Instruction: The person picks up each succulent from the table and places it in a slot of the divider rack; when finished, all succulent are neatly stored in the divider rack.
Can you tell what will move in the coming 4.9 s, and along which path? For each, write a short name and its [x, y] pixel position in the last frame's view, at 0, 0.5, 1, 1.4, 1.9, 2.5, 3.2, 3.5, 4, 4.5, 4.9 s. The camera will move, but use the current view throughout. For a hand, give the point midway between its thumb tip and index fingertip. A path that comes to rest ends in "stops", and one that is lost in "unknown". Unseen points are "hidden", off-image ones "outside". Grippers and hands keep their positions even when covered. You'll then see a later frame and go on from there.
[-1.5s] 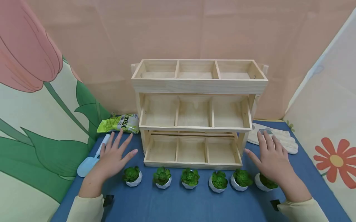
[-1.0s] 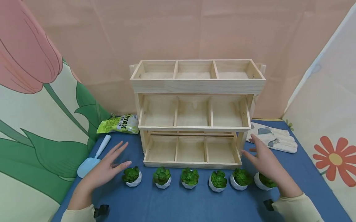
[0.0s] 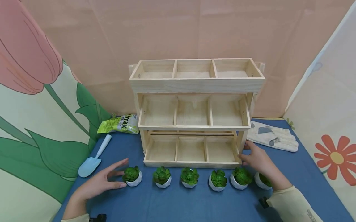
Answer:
green succulent in white pot: [132, 176] [132, 176] [132, 176] [132, 176] [132, 176] [133, 175] [132, 171] [134, 165] [147, 154] [158, 148] [161, 147]
left hand: [124, 170] [125, 171] [129, 173] [130, 175] [130, 175] [131, 175] [129, 170] [131, 164] [145, 154] [155, 148] [157, 146]

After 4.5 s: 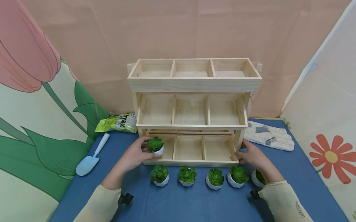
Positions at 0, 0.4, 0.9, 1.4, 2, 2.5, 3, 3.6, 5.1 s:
green succulent in white pot: [156, 147] [159, 146] [161, 147] stops
left hand: [153, 146] [156, 145] [160, 147] [161, 148] [161, 148] [160, 147] [150, 151] [152, 172] [158, 174]

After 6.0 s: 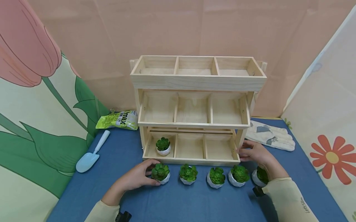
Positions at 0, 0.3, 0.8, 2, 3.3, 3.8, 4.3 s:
green succulent in white pot: [161, 174] [160, 174] [159, 172] [176, 148] [194, 145] stops
left hand: [159, 174] [159, 174] [158, 172] [174, 149] [191, 144] stops

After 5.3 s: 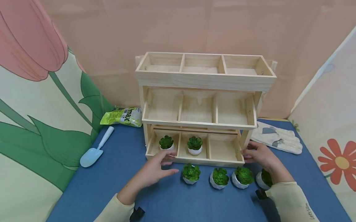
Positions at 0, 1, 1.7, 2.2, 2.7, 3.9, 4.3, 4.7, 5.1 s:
green succulent in white pot: [191, 174] [191, 174] [191, 173] [191, 173] [191, 173] [213, 149] [221, 144] [228, 143] [229, 145]
left hand: [175, 161] [186, 170] [191, 173] [190, 174] [189, 173] [210, 149] [217, 143] [224, 142] [227, 143]

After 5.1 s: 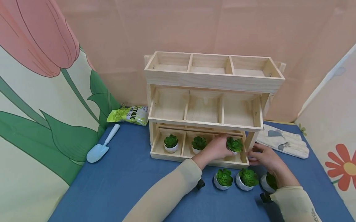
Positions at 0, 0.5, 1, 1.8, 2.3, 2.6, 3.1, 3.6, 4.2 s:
left hand: [232, 144] [232, 147] [232, 149] [202, 151] [149, 133] [146, 135] [150, 137] stops

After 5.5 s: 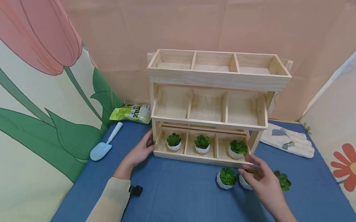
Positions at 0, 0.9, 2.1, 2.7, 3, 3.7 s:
green succulent in white pot: [226, 178] [226, 178] [224, 177] [221, 177] [218, 173] [213, 157]
right hand: [241, 162] [229, 176] [220, 175] [216, 176] [214, 172] [208, 156]

